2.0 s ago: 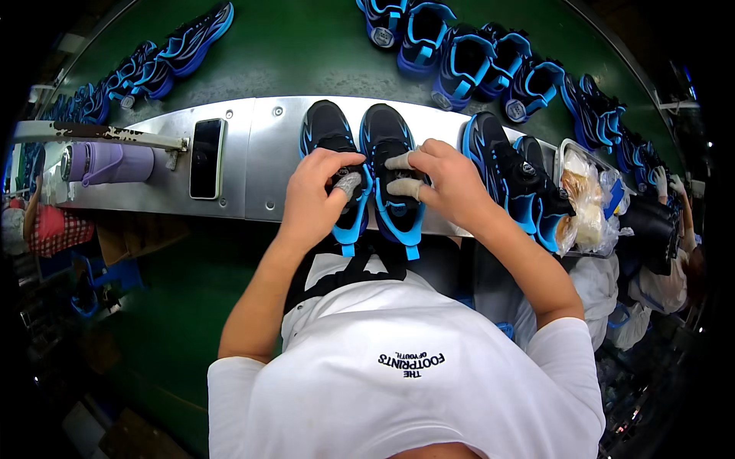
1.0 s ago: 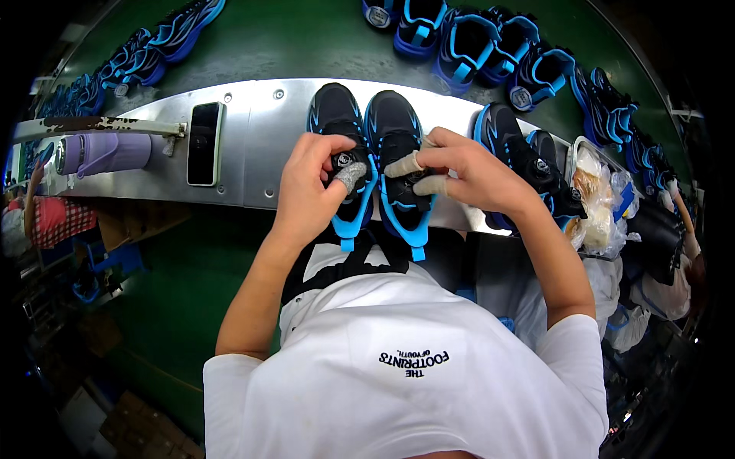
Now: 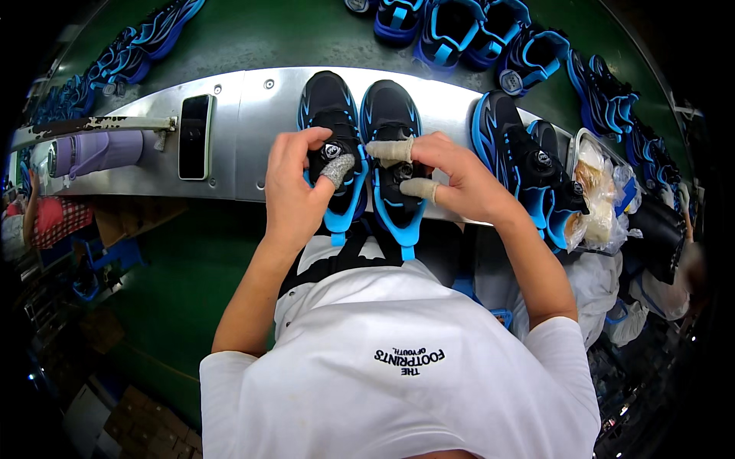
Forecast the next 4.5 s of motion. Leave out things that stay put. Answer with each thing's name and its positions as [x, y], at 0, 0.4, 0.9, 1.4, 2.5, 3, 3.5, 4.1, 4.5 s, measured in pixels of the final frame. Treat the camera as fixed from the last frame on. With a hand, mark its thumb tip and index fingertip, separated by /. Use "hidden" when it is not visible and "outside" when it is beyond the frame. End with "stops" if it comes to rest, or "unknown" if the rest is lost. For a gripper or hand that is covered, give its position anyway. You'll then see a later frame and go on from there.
black and blue sneaker: [333, 153] [333, 155] [336, 152] [335, 150] [329, 148] [314, 154] [302, 152] [206, 76] [157, 12]
black and blue sneaker: [393, 161] [399, 165] [402, 165] [400, 173] [400, 173] [400, 173] [394, 171] [270, 70] [194, 10]
black and blue sneaker: [359, 5] [359, 5] [359, 5] [359, 5] [359, 5] [359, 5] [359, 5] [359, 5] outside
black and blue sneaker: [399, 16] [399, 16] [399, 16] [399, 16] [399, 16] [399, 16] [399, 16] [399, 16] outside
black and blue sneaker: [447, 33] [447, 33] [447, 33] [447, 33] [447, 33] [447, 33] [447, 33] outside outside
black and blue sneaker: [495, 30] [495, 30] [495, 30] [495, 30] [495, 30] [495, 30] [495, 30] outside outside
left hand: [325, 171]/[333, 133] [327, 172]/[335, 137] [338, 168]/[341, 135] [352, 170]/[359, 132] [341, 165]/[345, 136] [342, 216]/[349, 209] [376, 238]/[381, 210] [244, 69]/[236, 92] outside
right hand: [405, 190]/[382, 144] [404, 194]/[383, 149] [396, 193]/[390, 154] [356, 114]/[352, 63] [346, 109]/[338, 69] [345, 178]/[314, 149] [337, 165]/[316, 132] [457, 35]/[449, 23] [330, 17]/outside

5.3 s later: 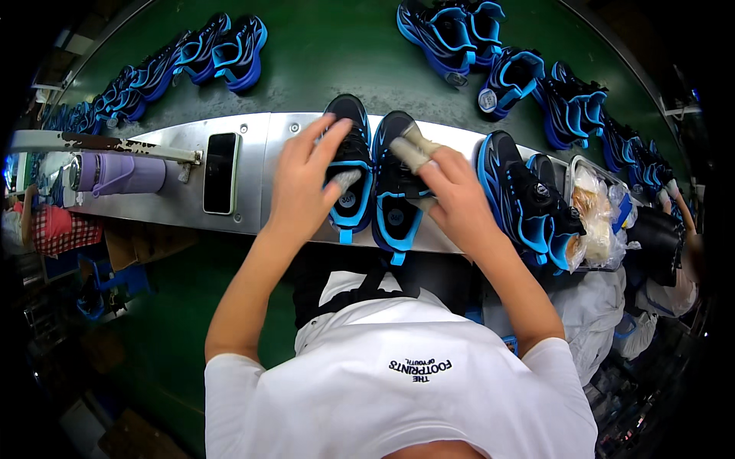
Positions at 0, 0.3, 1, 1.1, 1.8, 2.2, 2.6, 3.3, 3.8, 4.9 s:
black and blue sneaker: [397, 184] [400, 187] [399, 183] [401, 187] [402, 213] [401, 208] [394, 200] [399, 203] [404, 203] [408, 214]
left hand: [340, 159]/[339, 129] [347, 166]/[358, 134] [375, 220]/[369, 168] [372, 221]/[369, 166] [354, 170]/[358, 156] [349, 172]/[361, 143] [345, 179]/[356, 145] [342, 175]/[354, 144] [349, 180]/[358, 147] [345, 210]/[351, 189]
right hand: [425, 189]/[414, 145] [420, 181]/[408, 151] [400, 224]/[389, 181] [394, 232]/[392, 183] [409, 196]/[398, 172] [398, 204]/[385, 170] [395, 208]/[382, 171] [397, 221]/[384, 181] [394, 216]/[382, 173] [397, 220]/[386, 177]

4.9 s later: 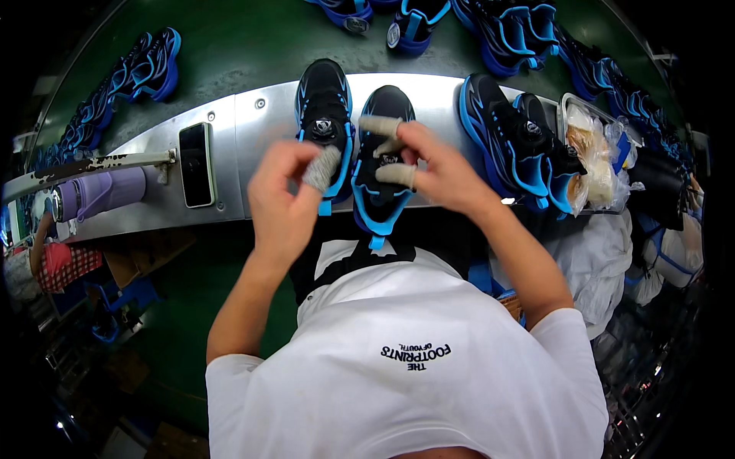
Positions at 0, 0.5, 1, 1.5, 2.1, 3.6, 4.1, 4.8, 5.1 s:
left hand: [327, 173]/[330, 149] [379, 202]/[388, 192] [302, 134]/[301, 107] [319, 146]/[333, 115] [381, 211]/[395, 208] [383, 207]/[397, 209] [391, 184]/[370, 174] [384, 216]/[397, 217] [386, 213]/[401, 207]
right hand: [386, 174]/[366, 131] [391, 204]/[404, 132] [387, 183]/[363, 148] [376, 189]/[360, 136] [388, 194]/[365, 156] [394, 178]/[379, 132] [381, 202]/[381, 132] [393, 192]/[375, 144] [398, 205]/[378, 148]

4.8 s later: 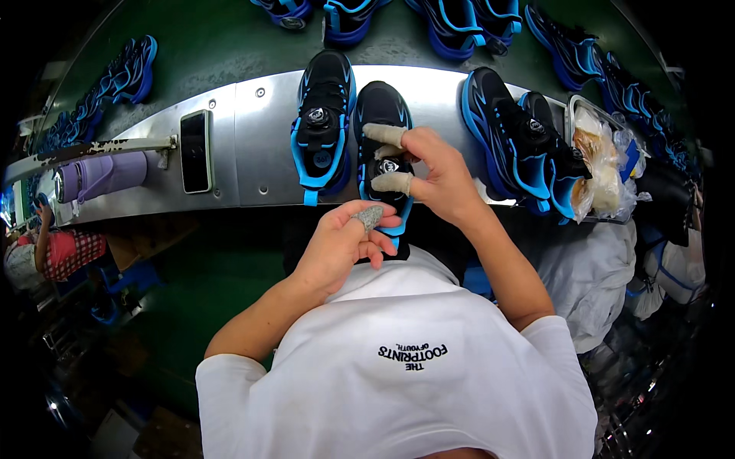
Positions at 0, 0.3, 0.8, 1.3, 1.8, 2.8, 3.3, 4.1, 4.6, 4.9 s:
black and blue sneaker: [322, 123] [322, 123] [322, 123] [322, 123] [322, 123] [336, 131] [337, 151] [339, 151] [327, 146] [343, 149]
black and blue sneaker: [385, 161] [384, 160] [387, 161] [386, 160] [389, 164] [389, 164] [389, 164] [389, 164] [389, 164] [402, 180]
black and blue sneaker: [350, 17] [350, 17] [350, 17] [350, 17] [350, 17] [350, 17] [350, 17] [350, 17] [350, 17] outside
left hand: [376, 209]/[390, 212] [378, 206]/[395, 201] [375, 214]/[392, 195] [373, 213]/[391, 196] [325, 158]/[342, 145] [333, 131]/[340, 116] [337, 169]/[353, 150] [347, 162]/[340, 128] [340, 179]/[350, 153] [381, 240]/[410, 213]
right hand: [386, 185]/[370, 136] [390, 199]/[373, 140] [388, 190]/[374, 134] [393, 186]/[378, 133] [396, 145]/[386, 100] [328, 68]/[329, 49] [311, 63]/[308, 54] [317, 64]/[307, 55] [306, 61]/[310, 50] [265, 46]/[294, 31]

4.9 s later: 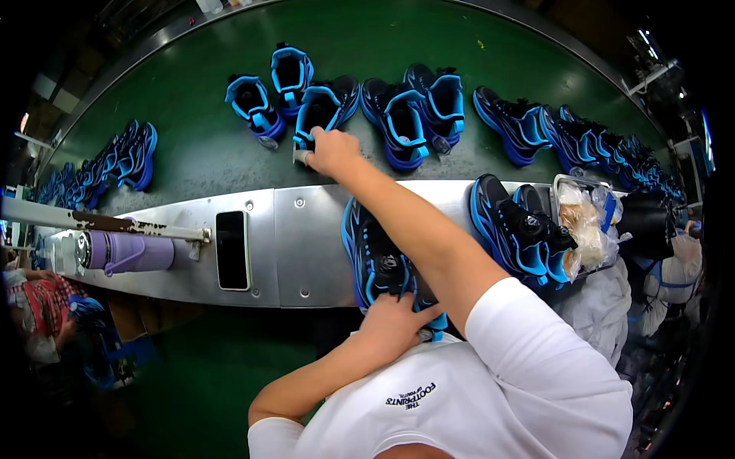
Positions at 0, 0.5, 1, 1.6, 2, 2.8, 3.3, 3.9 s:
black and blue sneaker: [374, 258] [373, 236] [338, 86] stops
black and blue sneaker: [425, 281] [429, 251] [387, 99] stops
black and blue sneaker: [254, 109] [254, 109] [241, 92] [289, 173] [362, 242] [375, 252] [371, 247] [374, 253]
black and blue sneaker: [291, 79] [291, 79] [291, 79] [315, 127] [419, 236] [420, 244] [419, 241] [423, 249]
black and blue sneaker: [325, 112] [494, 95] [482, 99] stops
black and blue sneaker: [395, 123] [539, 124] [515, 120] stops
black and blue sneaker: [439, 104] [561, 121] [537, 117] stops
left hand: [412, 333]/[435, 308] [412, 308]/[418, 291] [294, 103]/[285, 86] [306, 197]/[312, 187] [371, 307]/[373, 292] [365, 273]/[389, 245] [393, 283]/[391, 248] [384, 255]/[382, 244]
right hand: [296, 155]/[319, 141] [490, 129]/[501, 112] [408, 86]/[400, 75] [327, 153]/[315, 142] [449, 306]/[433, 284] [442, 254]/[420, 229] [432, 267]/[411, 243] [430, 259]/[418, 250]

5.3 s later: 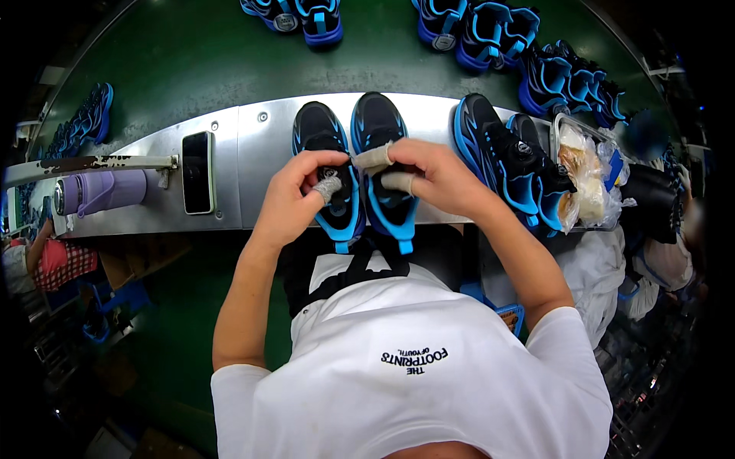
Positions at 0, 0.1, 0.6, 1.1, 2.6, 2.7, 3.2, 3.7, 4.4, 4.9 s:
left hand: [331, 191]/[341, 162] [328, 186]/[333, 159] [395, 201]/[407, 195] [393, 200]/[403, 187] [399, 201]/[407, 196] [399, 200]/[407, 196] [399, 200]/[407, 196] [332, 186]/[332, 160] [338, 197]/[344, 159] [340, 197]/[345, 158]
right hand: [385, 181]/[366, 158] [389, 170]/[367, 145] [392, 172]/[368, 145] [394, 180]/[375, 159] [399, 182]/[378, 150] [401, 181]/[373, 143] [395, 183]/[376, 149] [379, 97]/[374, 72] [296, 118]/[297, 109] [297, 115]/[301, 111]

